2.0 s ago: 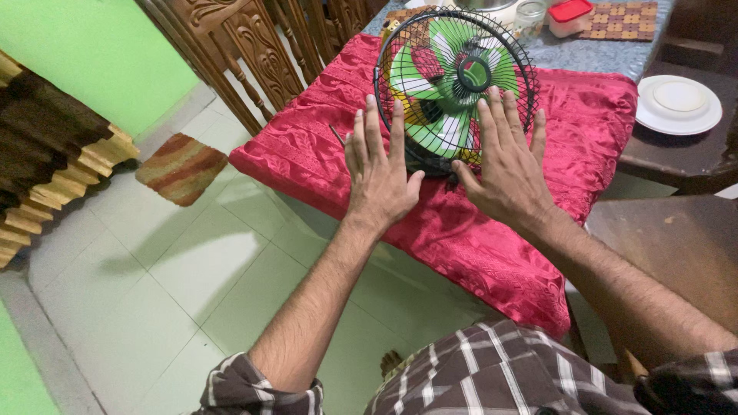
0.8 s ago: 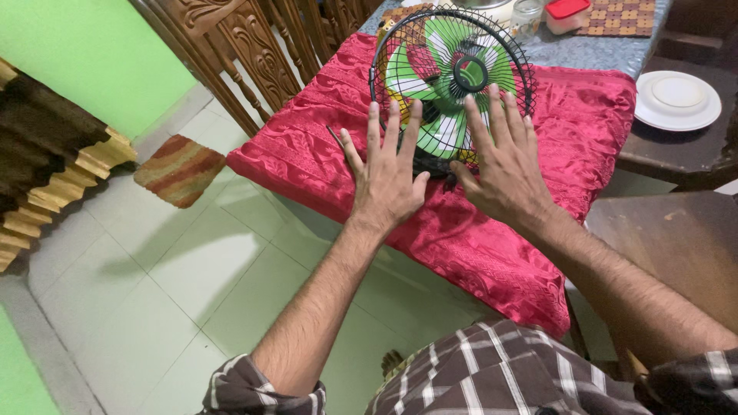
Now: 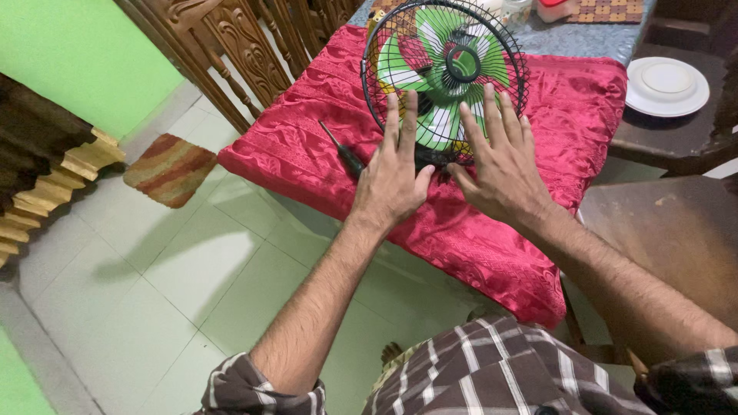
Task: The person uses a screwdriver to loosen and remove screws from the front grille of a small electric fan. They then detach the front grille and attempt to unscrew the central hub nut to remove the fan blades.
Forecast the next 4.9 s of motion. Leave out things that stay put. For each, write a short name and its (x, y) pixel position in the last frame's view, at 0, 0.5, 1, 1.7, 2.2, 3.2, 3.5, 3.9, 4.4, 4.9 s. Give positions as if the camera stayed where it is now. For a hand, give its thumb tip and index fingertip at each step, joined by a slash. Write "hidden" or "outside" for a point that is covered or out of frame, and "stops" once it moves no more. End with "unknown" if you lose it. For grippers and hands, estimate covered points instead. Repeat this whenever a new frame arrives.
left hand: (433, 172)/(404, 95) (415, 128)/(404, 175) (381, 113)/(389, 181) (420, 159)/(392, 119) (412, 174)/(387, 113) (382, 184)/(357, 124) (379, 178)/(351, 120) (388, 165)/(355, 117) (391, 150)/(367, 120) (394, 123)/(381, 122)
right hand: (453, 170)/(468, 103) (479, 123)/(483, 175) (496, 111)/(494, 177) (435, 163)/(455, 126) (432, 177)/(453, 111) (403, 184)/(426, 125) (402, 184)/(425, 128) (406, 183)/(428, 131) (410, 181)/(436, 132) (435, 160)/(464, 120)

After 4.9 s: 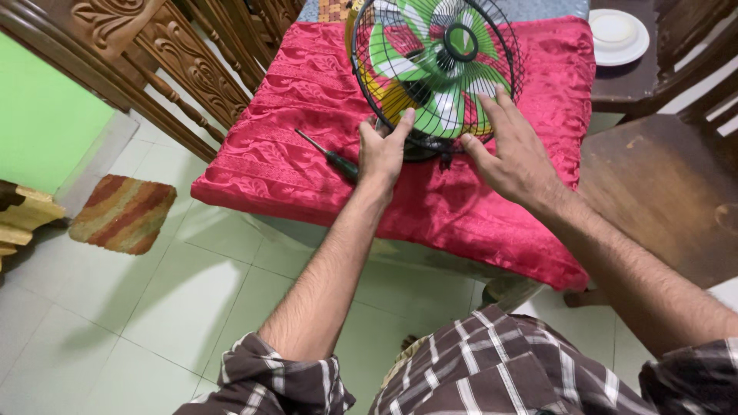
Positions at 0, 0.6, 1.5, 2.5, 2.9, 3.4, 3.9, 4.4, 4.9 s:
small electric fan with green blades: (435, 67) (444, 63) (441, 72) (440, 89) (438, 93) (445, 101) (442, 107) (449, 108) (453, 112)
left hand: (411, 111)/(387, 114) (460, 89)/(392, 95) (442, 90)/(390, 65) (370, 93)/(366, 56) (355, 95)/(366, 97) (394, 158)/(407, 157) (425, 183)/(431, 161) stops
right hand: (467, 141)/(487, 92) (514, 58)/(535, 27) (528, 42)/(515, 52) (510, 124)/(526, 126) (502, 128)/(515, 129) (515, 121)/(494, 132) (508, 151)/(476, 160) (465, 163)/(449, 170) (458, 183)/(455, 182)

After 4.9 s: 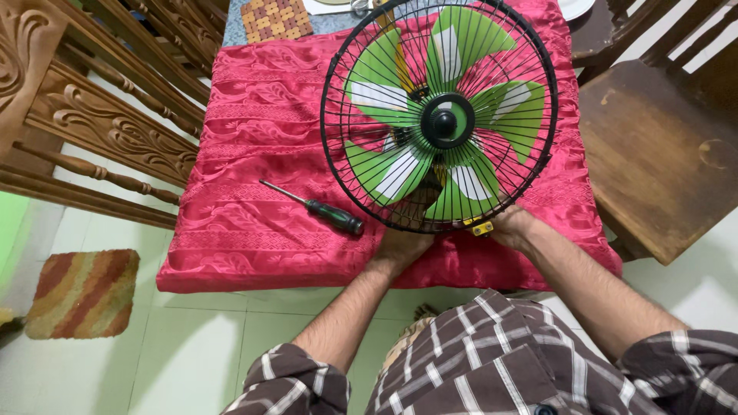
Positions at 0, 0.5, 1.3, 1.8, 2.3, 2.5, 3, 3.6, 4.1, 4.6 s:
left hand: (438, 217)/(443, 195) (411, 185)/(429, 169) (398, 171)/(405, 154) (387, 141)/(409, 135) (389, 139)/(411, 130) (392, 146)/(414, 135) (401, 170)/(417, 150) (439, 230)/(443, 204) (432, 225)/(444, 208) (369, 210)/(369, 203)
right hand: (466, 199)/(462, 197) (471, 182)/(460, 170) (515, 137)/(515, 125) (487, 93)/(473, 84) (483, 95)/(471, 86) (482, 96)/(471, 86) (481, 106)/(471, 95) (486, 172)/(473, 170) (487, 207)/(478, 202) (482, 213)/(475, 210)

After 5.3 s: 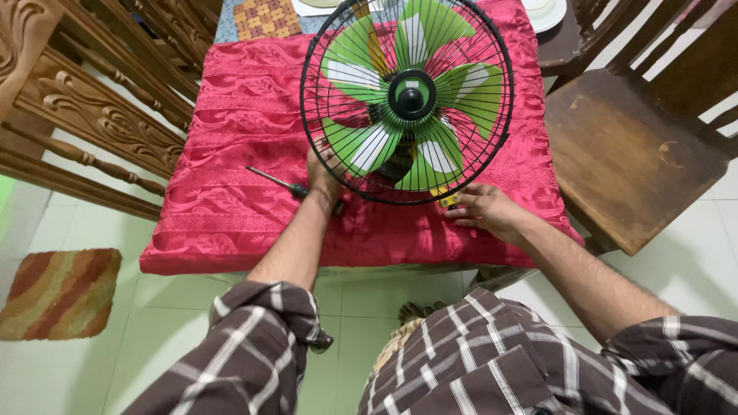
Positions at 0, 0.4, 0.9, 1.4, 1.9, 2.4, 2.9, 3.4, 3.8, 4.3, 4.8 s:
black power cord with plug: (325, 161) (285, 167) (412, 218) (537, 199) (580, 91) outside outside (181, 41) (275, 208) (351, 220) (431, 256)
left hand: (326, 141)/(332, 136) (301, 178)/(301, 174) (435, 237)/(447, 225) (519, 213)/(522, 231) (480, 30)/(500, 53) outside outside (177, 31)/(198, 36) (252, 166)/(268, 170) (364, 235)/(340, 229) (432, 268)/(421, 272)
right hand: (458, 196)/(451, 194) (456, 196)/(444, 199) (459, 204)/(457, 201) (536, 157)/(528, 160) (574, 11)/(555, 17) outside outside (345, 11)/outside outside (487, 172)/(479, 174) (439, 216)/(434, 225)

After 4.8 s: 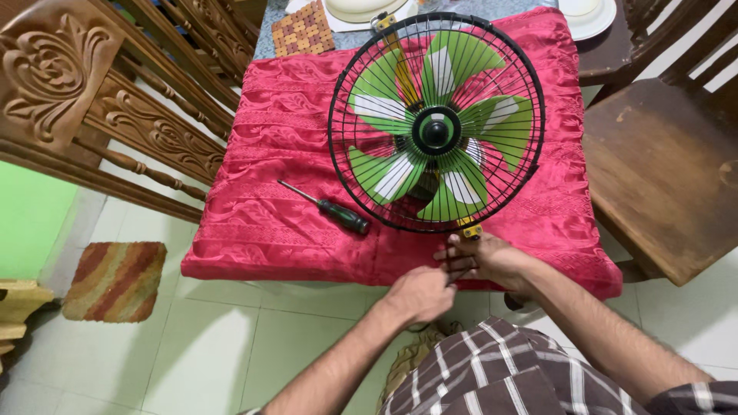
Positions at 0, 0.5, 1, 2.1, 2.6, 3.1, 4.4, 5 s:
screwdriver with dark green handle: (327, 209) (327, 209) (327, 209) (327, 209) (327, 209) (327, 209) (319, 206) (320, 187)
black power cord with plug: (447, 278) (568, 228) (590, 70) outside (374, 11) outside (274, 121) (274, 121)
left hand: (448, 290)/(437, 294) (574, 267)/(549, 263) (436, 81)/(453, 95) (372, 21)/(362, 22) outside outside (355, 212)/(322, 197) (336, 190)/(321, 185)
right hand: (456, 238)/(451, 247) (550, 184)/(543, 193) (567, 32)/(568, 35) outside outside (463, 3)/outside (546, 88)/(524, 100) (540, 121)/(532, 123)

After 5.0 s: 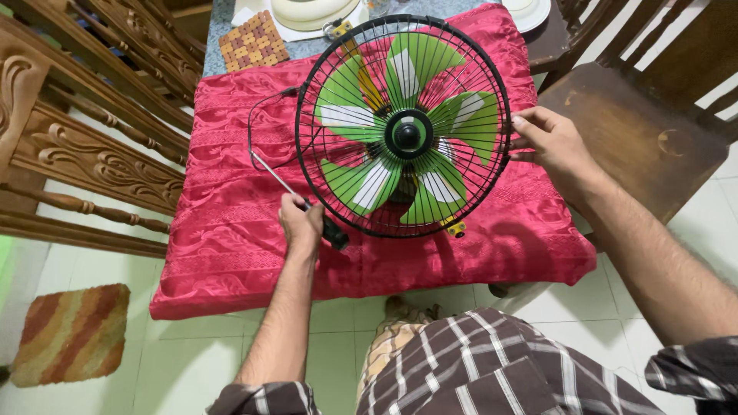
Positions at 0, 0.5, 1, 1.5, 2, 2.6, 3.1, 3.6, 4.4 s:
screwdriver with dark green handle: (303, 205) (254, 80) (420, 115) (508, 220) (576, 315) (560, 327) (550, 328) (536, 324) (529, 302)
left hand: (318, 205)/(303, 202) (247, 56)/(237, 47) (404, 117)/(387, 49) (432, 235)/(441, 249) (446, 240)/(451, 240) (445, 241)/(455, 238) (447, 239)/(457, 231) (446, 234)/(457, 227) (451, 219)/(456, 219)
right hand: (517, 118)/(509, 121) (537, 60)/(538, 57) (408, 98)/(395, 66) (503, 264)/(503, 226) (558, 341)/(571, 350) (565, 361)/(575, 370) (546, 364)/(548, 362) (530, 362)/(549, 382) (531, 401)/(525, 354)

